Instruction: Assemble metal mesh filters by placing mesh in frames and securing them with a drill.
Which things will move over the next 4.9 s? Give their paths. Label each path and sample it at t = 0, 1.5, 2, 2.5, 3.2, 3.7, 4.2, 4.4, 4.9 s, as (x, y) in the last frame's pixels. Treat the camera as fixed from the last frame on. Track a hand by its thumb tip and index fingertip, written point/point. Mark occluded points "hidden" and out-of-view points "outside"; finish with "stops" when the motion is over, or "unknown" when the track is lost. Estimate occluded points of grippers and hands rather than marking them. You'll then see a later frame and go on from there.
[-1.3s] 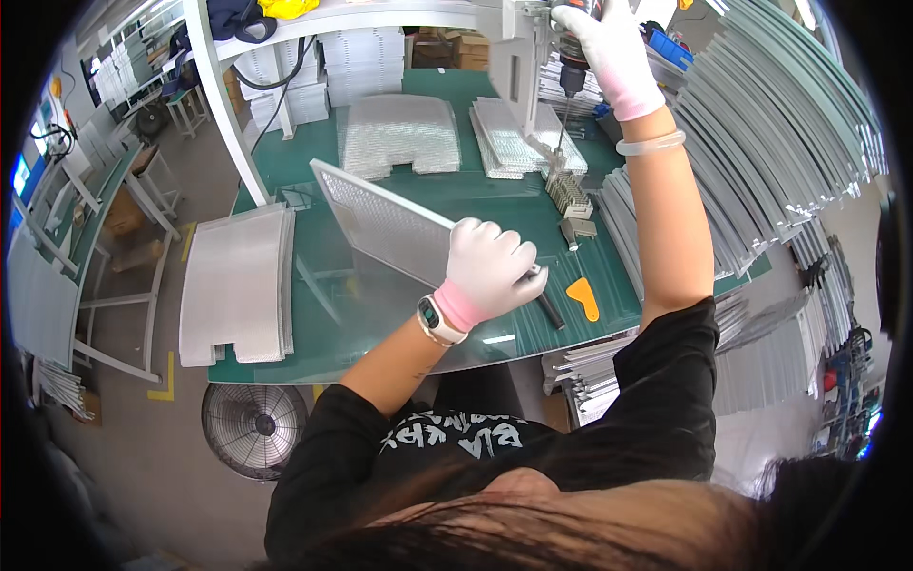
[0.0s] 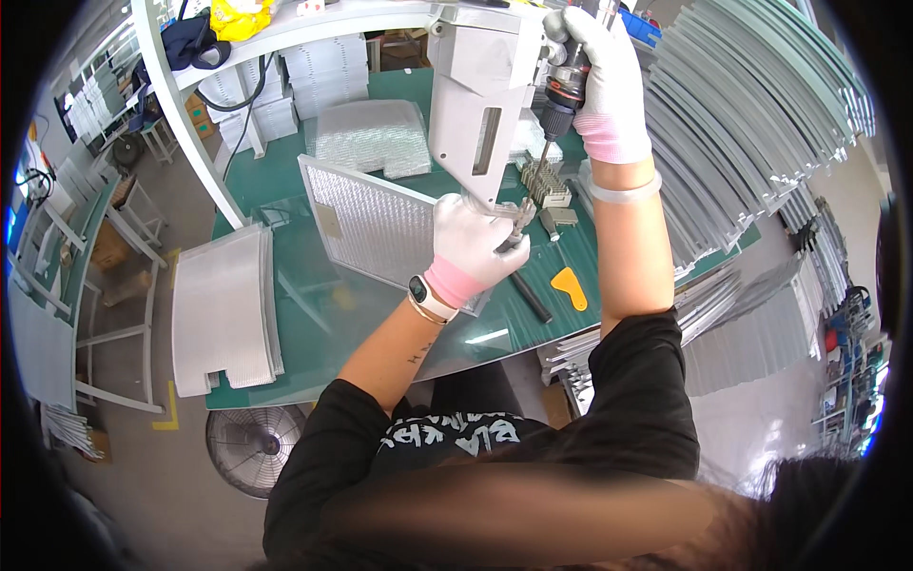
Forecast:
framed metal mesh filter: (392, 233) (388, 269) (413, 370) (459, 400) (467, 405) (476, 406) (460, 394) (427, 367) (421, 324)
orange drill with gray screw feeder: (569, 69) (541, 72) (507, 84) (517, 190) (530, 211) (544, 247) (525, 145) (568, 34) (438, 18)
left hand: (518, 241)/(514, 231) (483, 316)/(457, 319) (378, 342)/(353, 311) (453, 370)/(443, 353) (463, 384)/(461, 365) (473, 390)/(461, 377) (454, 363)/(440, 349) (419, 300)/(405, 292) (436, 223)/(414, 216)
right hand: (567, 15)/(568, 3) (603, 22)/(575, 15) (524, 43)/(505, 38) (512, 180)/(497, 114) (518, 245)/(498, 173) (523, 283)/(485, 241) (522, 147)/(500, 106) (545, 41)/(559, 9) (507, 184)/(490, 136)

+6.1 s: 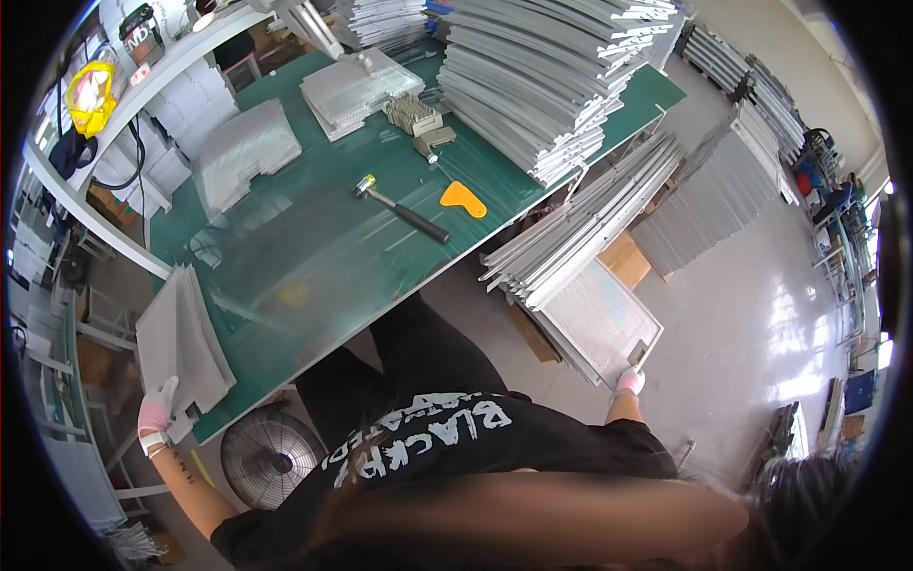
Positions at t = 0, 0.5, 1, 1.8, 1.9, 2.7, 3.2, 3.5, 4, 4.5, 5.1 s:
framed metal mesh filter: (599, 320) (599, 327) (603, 330) (583, 301) stops
fine notched mesh sheet: (171, 350) (128, 345) (126, 297) (285, 270) (286, 269) (297, 279) (291, 272) (291, 272) (299, 279) (301, 276) hidden
coarse notched mesh sheet: (245, 153) (245, 153) (245, 153) (245, 153) (245, 153) (223, 137) (289, 251) (301, 273) (306, 279) (308, 277) (298, 257)
left hand: (178, 384)/(170, 390) (131, 383)/(143, 394) (95, 395)/(108, 373) (347, 324)/(324, 315) (346, 320)/(326, 311) (179, 174)/(163, 170) (268, 329)/(231, 313) (290, 343)/(266, 327) (295, 343)/(273, 328) (292, 340)/(272, 319) (280, 330)/(248, 305)
right hand: (638, 363)/(631, 367) (635, 369)/(633, 372) (639, 373)/(636, 375) (550, 297)/(559, 281) (518, 286)/(523, 266) (328, 267)/(312, 240) (356, 261)/(360, 198) (367, 282)/(377, 223) (370, 284)/(373, 232) (369, 272)/(372, 242) (342, 95)/(368, 76)

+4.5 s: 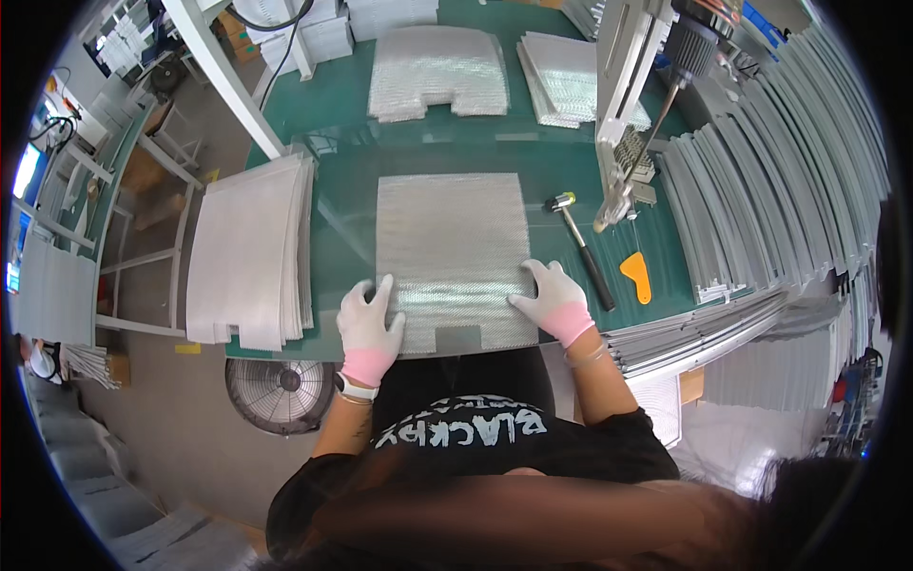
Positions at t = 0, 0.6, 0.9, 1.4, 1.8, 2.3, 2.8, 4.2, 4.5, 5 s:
coarse notched mesh sheet: (454, 260) (457, 236) (457, 236) hidden hidden hidden hidden hidden hidden hidden
coarse notched mesh sheet: (573, 77) (579, 66) (505, 65) (457, 208) (459, 225) (457, 234) (459, 231) (462, 277) stops
left hand: (398, 313)/(388, 280) (394, 300)/(373, 257) (441, 289)/(438, 250) (396, 280)/(366, 240) (420, 280)/(394, 245) (418, 282)/(392, 247) (421, 282)/(395, 244) (438, 361)/(453, 362) (463, 364)/(470, 371) (461, 373)/(475, 371)
right hand: (519, 292)/(535, 260) (575, 84)/(603, 80) (579, 159)/(614, 125) (541, 273)/(573, 214) (528, 270)/(558, 219) (523, 273)/(536, 240) (523, 273)/(532, 244) (485, 368)/(477, 368) (483, 361)/(478, 369) (502, 353)/(491, 352)

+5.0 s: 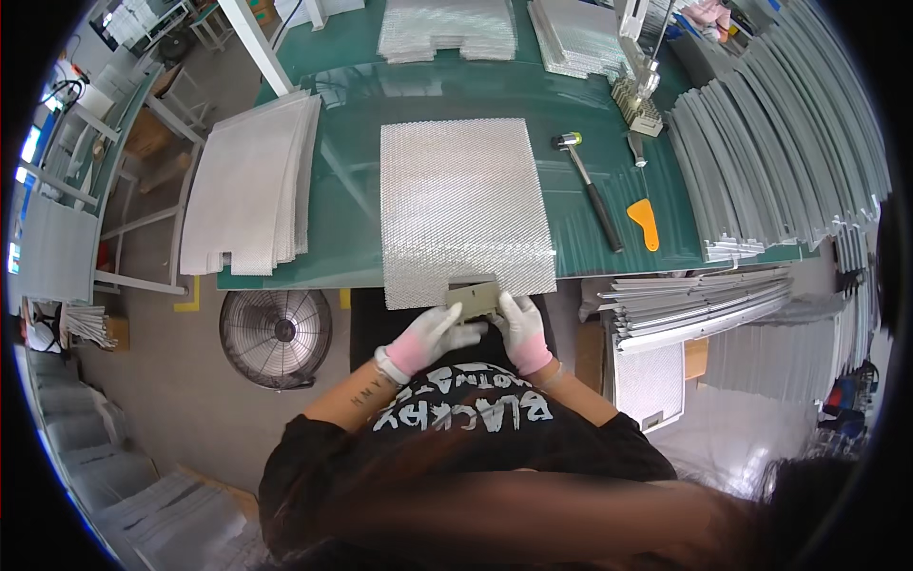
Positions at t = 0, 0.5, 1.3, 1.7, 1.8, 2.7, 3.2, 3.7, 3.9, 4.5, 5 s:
coarse notched mesh sheet: (464, 210) (475, 226) (477, 232) (482, 208) (475, 180) (469, 163) (469, 163) (453, 190) (445, 146) (415, 137) (406, 140)
gray plastic latch: (472, 300) (524, 308) (516, 312) (508, 283) (493, 246) (477, 222) (477, 222) (431, 261) (434, 213) (420, 191) (412, 195)
bendable aluminum frame strip: hidden hidden hidden hidden hidden (518, 321) (543, 383) (540, 354) (529, 355) (550, 363) (546, 355)
left hand: (459, 309)/(474, 311) (517, 287)/(529, 242) (512, 290)/(525, 252) (501, 260)/(517, 231) (494, 232)/(509, 205) (261, 272)/(308, 275) (386, 291)/(394, 280) (489, 271)/(506, 265) (499, 210)/(508, 210) (493, 171)/(500, 170) (483, 178)/(488, 175)
right hand: (503, 293)/(492, 293) (541, 296)/(521, 295) (531, 288)/(517, 287) (504, 319)/(503, 307) (551, 310)/(551, 298) (667, 297)/(653, 287) (668, 156)/(650, 170) (536, 260)/(544, 233) (530, 268)/(538, 233) (521, 238)/(521, 207) (512, 226)/(509, 195)

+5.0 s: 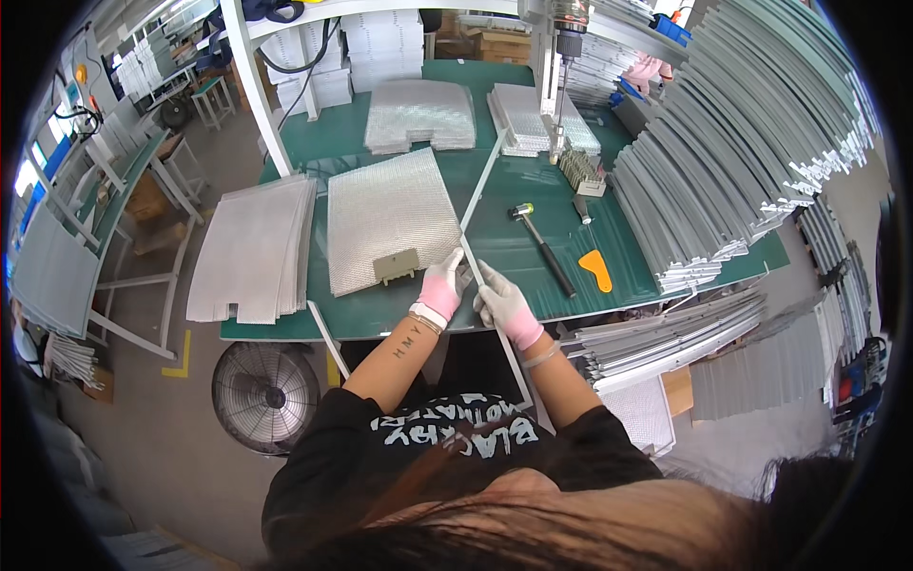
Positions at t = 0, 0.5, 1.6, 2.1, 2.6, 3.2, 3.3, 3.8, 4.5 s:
coarse notched mesh sheet: (391, 220) (415, 221) (387, 147) (408, 62) (407, 87) (415, 106) (420, 140) (419, 168) (418, 241)
gray plastic latch: (397, 264) (421, 271) (401, 268) (409, 190) (409, 216) (413, 227) (415, 246) (412, 257) (411, 287)
bendable aluminum frame strip: (522, 397) (527, 390) (513, 366) (489, 297) (488, 296) (486, 292) stops
left hand: (456, 250)/(460, 247) (369, 279)/(364, 262) (300, 271)/(301, 250) (315, 200)/(311, 187) (306, 216)/(296, 187) (327, 229)/(315, 199) (337, 245)/(326, 215) (312, 193)/(308, 172) (335, 262)/(332, 244)
right hand: (481, 286)/(477, 262) (475, 252)/(481, 258) (511, 227)/(517, 233) (506, 185)/(522, 201) (511, 201)/(528, 217) (506, 211)/(512, 207) (501, 231)/(502, 215) (519, 180)/(529, 177) (498, 243)/(498, 230)

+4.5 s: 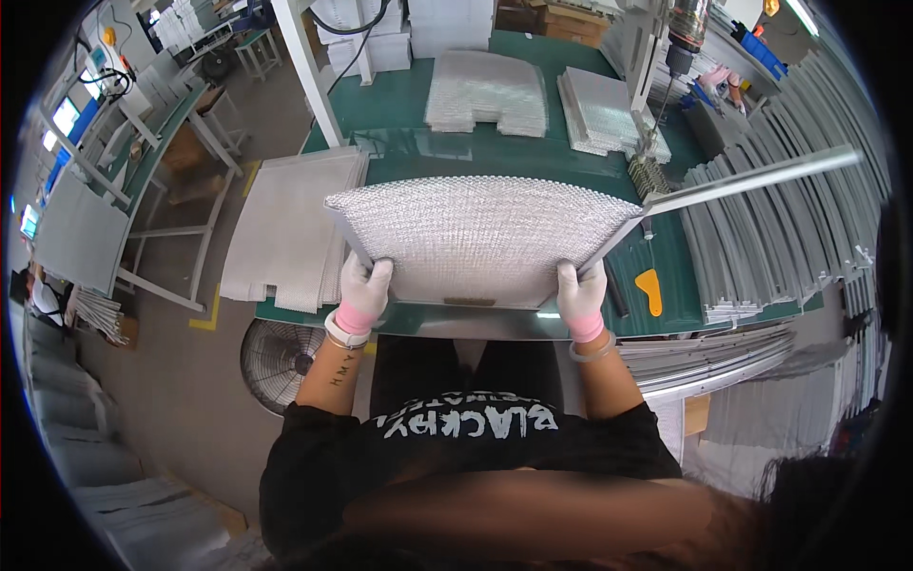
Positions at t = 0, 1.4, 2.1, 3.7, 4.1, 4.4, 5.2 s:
coarse notched mesh sheet: (478, 243) (491, 387) (490, 260) (445, 271) (444, 258) (438, 259) (450, 256)
gray plastic latch: (469, 301) (477, 304) (476, 288) (450, 321) (446, 320) (443, 320) (462, 310)
bendable aluminum frame strip: (542, 307) (543, 291) (547, 278) (526, 320) (519, 321) (517, 323) (535, 314)
left hand: (386, 257)/(385, 236) (443, 320)/(464, 305) (356, 277)/(369, 259) (383, 231)/(321, 202) (366, 207)/(326, 190) (355, 207)/(326, 183) (372, 210)/(348, 189)
right hand: (563, 259)/(565, 245) (630, 415)/(613, 386) (604, 216)/(596, 214) (516, 237)/(454, 211) (514, 217)/(443, 190) (512, 214)/(443, 188) (451, 219)/(429, 163)

